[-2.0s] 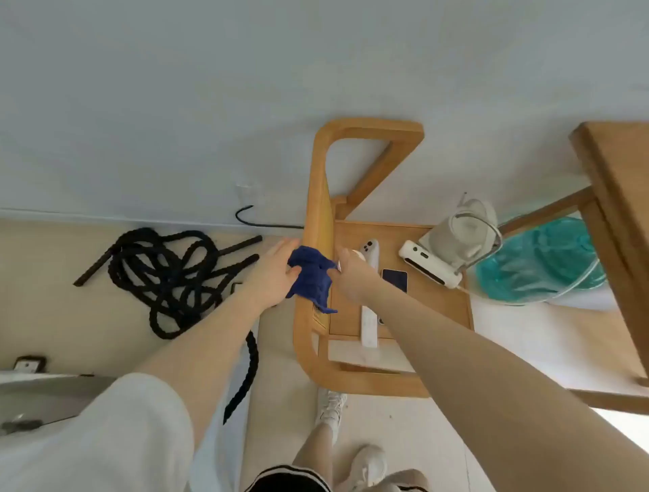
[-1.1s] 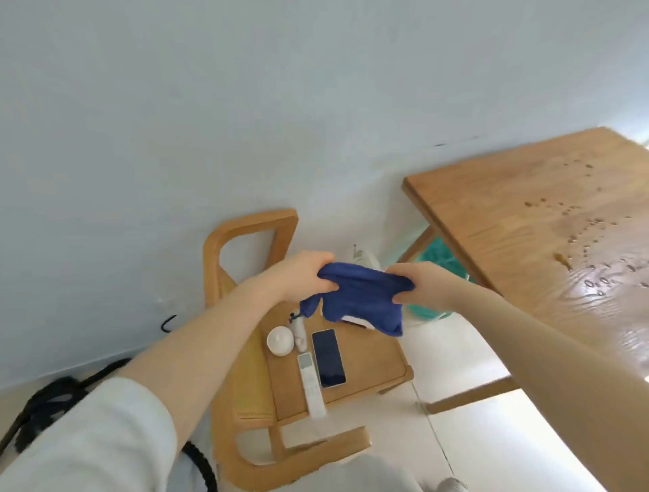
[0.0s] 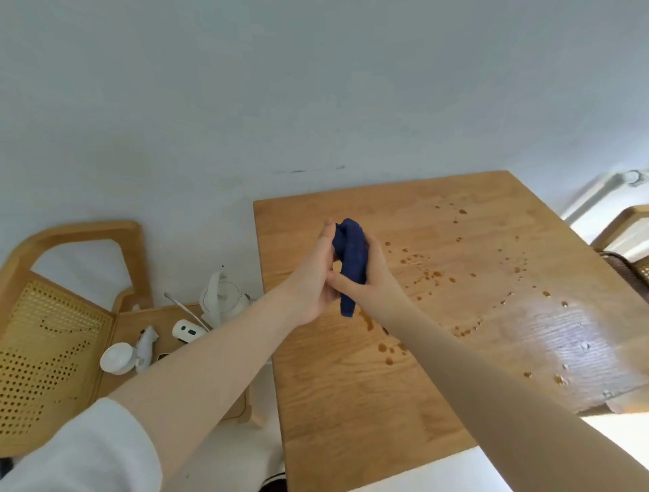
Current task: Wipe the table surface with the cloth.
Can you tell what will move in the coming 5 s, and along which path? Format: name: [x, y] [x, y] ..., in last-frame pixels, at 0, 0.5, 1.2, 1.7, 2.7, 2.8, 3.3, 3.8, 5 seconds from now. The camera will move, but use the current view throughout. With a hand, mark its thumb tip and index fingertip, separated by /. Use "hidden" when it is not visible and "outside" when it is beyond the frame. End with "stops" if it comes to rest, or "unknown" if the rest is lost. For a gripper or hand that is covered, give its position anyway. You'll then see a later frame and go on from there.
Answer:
blue cloth: [352, 262] [321, 220] [285, 217] [289, 215] [318, 226] [320, 225] [336, 224] [340, 206] [363, 198]
left hand: [332, 222]/[367, 239] [298, 271]/[282, 258] [301, 295]/[267, 240] [301, 293]/[270, 241] [300, 295]/[275, 242] [303, 287]/[278, 240] [337, 278]/[299, 235] [334, 278]/[298, 236] [352, 267]/[318, 235]
right hand: [325, 267]/[348, 226] [316, 224]/[311, 202] [258, 229]/[251, 210] [267, 228]/[256, 215] [300, 242]/[284, 232] [305, 240]/[287, 231] [317, 239]/[304, 224] [318, 214]/[310, 201] [340, 200]/[333, 188]

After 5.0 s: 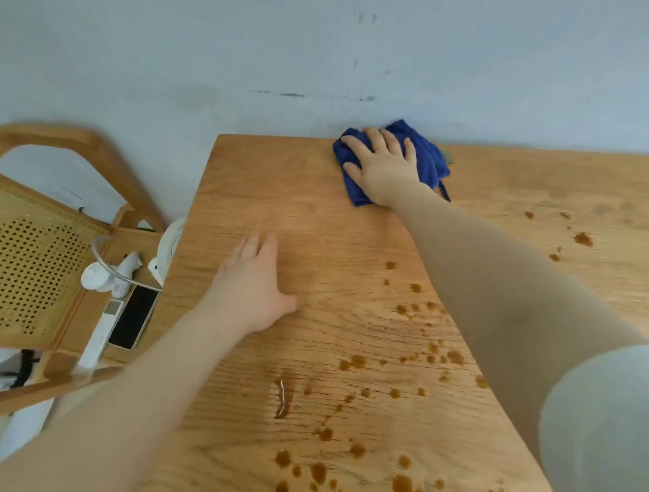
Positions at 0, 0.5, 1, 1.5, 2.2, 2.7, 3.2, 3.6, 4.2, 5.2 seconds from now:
blue cloth: [391, 163] [419, 174] [432, 201] [449, 239] [484, 220] [537, 245] [577, 226] [586, 179] [632, 198] outside
left hand: [303, 293]/[270, 221] [396, 314]/[348, 224] [393, 314]/[348, 226] [391, 311]/[347, 225] [390, 313]/[351, 225] [460, 279]/[425, 215] [579, 321]/[497, 231] [561, 325]/[489, 238] [558, 323]/[508, 229] [634, 299]/[624, 243]
right hand: [347, 161]/[347, 136] [378, 184]/[366, 159] [390, 214]/[378, 186] [405, 253]/[394, 220] [442, 233]/[424, 204] [492, 255]/[472, 225] [531, 234]/[515, 206] [540, 184]/[526, 161] [580, 194]/[571, 169] outside

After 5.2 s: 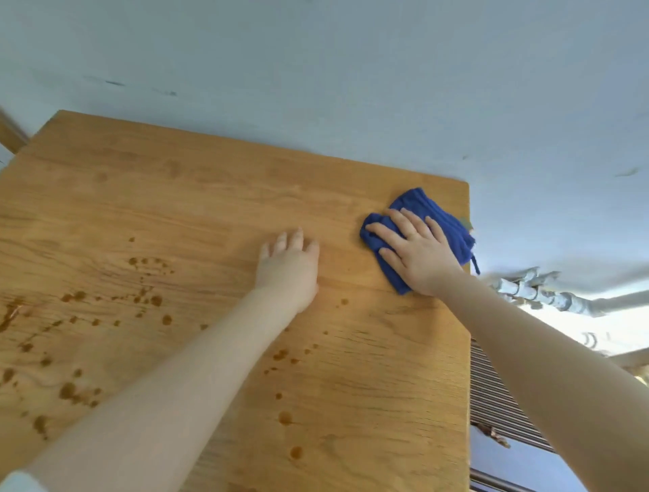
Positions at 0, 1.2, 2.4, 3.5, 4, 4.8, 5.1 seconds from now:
blue cloth: [417, 238] [441, 323] [402, 282] [352, 309] [320, 320] [326, 292] [298, 323]
left hand: [309, 270]/[319, 227] [371, 351]/[340, 259] [323, 403]/[282, 307] [227, 386]/[231, 287] [211, 404]/[224, 300] [210, 402]/[223, 298] [212, 397]/[223, 297]
right hand: [384, 246]/[371, 223] [407, 329]/[401, 290] [357, 284]/[360, 255] [313, 305]/[332, 265] [284, 327]/[294, 287] [294, 302]/[297, 263] [264, 351]/[264, 302]

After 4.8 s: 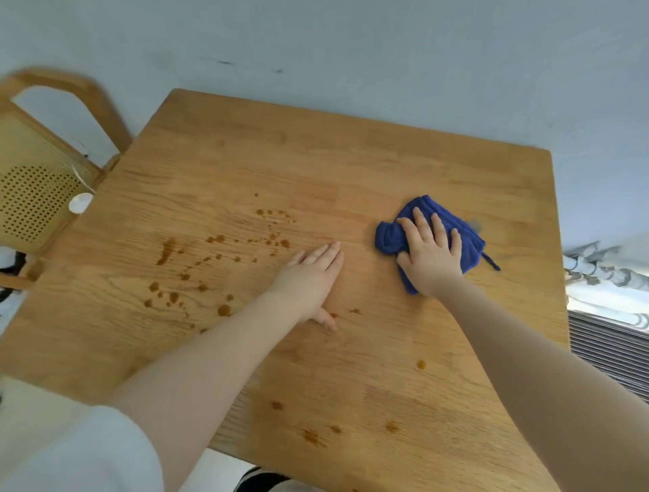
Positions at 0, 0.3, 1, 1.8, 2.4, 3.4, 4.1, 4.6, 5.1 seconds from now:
blue cloth: [430, 240] [413, 261] [389, 236] [322, 245] [303, 241] [292, 204] [269, 218] [252, 204] [248, 184]
left hand: [339, 325]/[343, 242] [340, 321]/[345, 240] [336, 319]/[329, 238] [236, 283]/[226, 203] [236, 282]/[225, 203] [238, 283]/[225, 206] [240, 281]/[227, 204] [175, 257]/[177, 187] [156, 260]/[153, 189]
right hand: [400, 249]/[401, 216] [390, 281]/[376, 247] [353, 244]/[361, 215] [286, 260]/[301, 232] [266, 256]/[282, 230] [258, 212]/[266, 191] [234, 227]/[243, 204] [219, 213]/[227, 191] [212, 189]/[227, 168]

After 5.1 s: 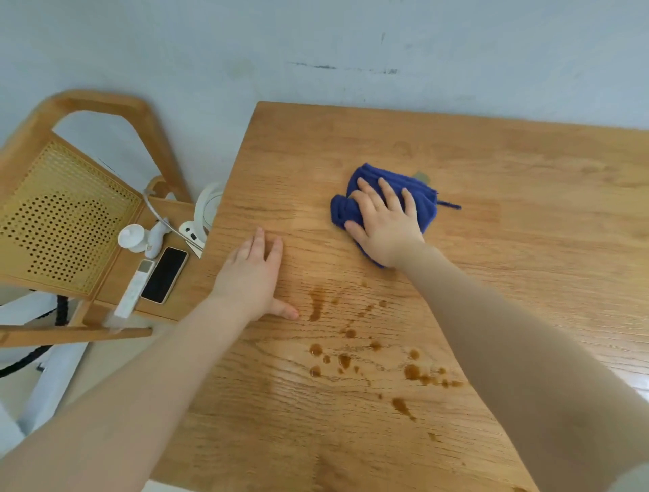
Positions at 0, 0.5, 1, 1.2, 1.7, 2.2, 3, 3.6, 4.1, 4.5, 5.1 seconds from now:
blue cloth: [385, 210] [355, 201] [335, 220] [329, 220] [306, 201] [260, 211] [241, 277] [261, 310] [280, 318] [310, 254] [332, 281]
left hand: [302, 314]/[278, 227] [302, 312]/[270, 224] [302, 312]/[268, 224] [302, 313]/[265, 224] [252, 297]/[224, 222] [214, 325]/[203, 250] [216, 327]/[199, 290] [216, 325]/[196, 296] [239, 346]/[215, 262] [263, 357]/[252, 262] [264, 359]/[253, 265]
right hand: [346, 221]/[351, 192] [319, 213]/[321, 188] [302, 239]/[299, 214] [296, 240]/[295, 210] [266, 209]/[277, 182] [223, 222]/[233, 195] [204, 309]/[219, 277] [210, 343]/[232, 318] [233, 347]/[245, 301] [268, 262]/[277, 232] [281, 295]/[302, 255]

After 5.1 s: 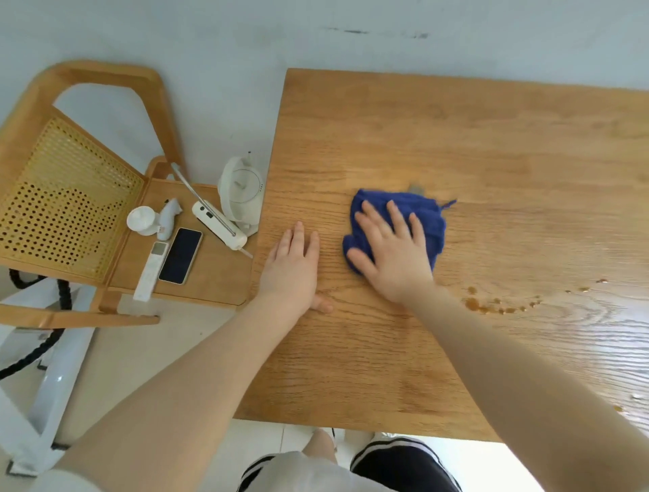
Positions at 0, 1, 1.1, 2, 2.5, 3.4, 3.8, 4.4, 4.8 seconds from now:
blue cloth: [394, 231] [427, 206] [435, 228] [460, 241] [466, 258] [502, 253] [530, 217] [565, 214] [573, 220]
left hand: [336, 307]/[314, 223] [398, 306]/[359, 239] [413, 314]/[367, 240] [419, 318]/[380, 238] [418, 316]/[380, 237] [441, 311]/[423, 249] [505, 306]/[471, 246] [536, 324]/[498, 233] [534, 325]/[494, 233]
right hand: [350, 247]/[358, 212] [387, 223]/[386, 191] [397, 249]/[393, 214] [421, 259]/[416, 224] [428, 281]/[421, 241] [462, 279]/[458, 234] [490, 238]/[488, 200] [519, 231]/[524, 197] [530, 240]/[526, 206]

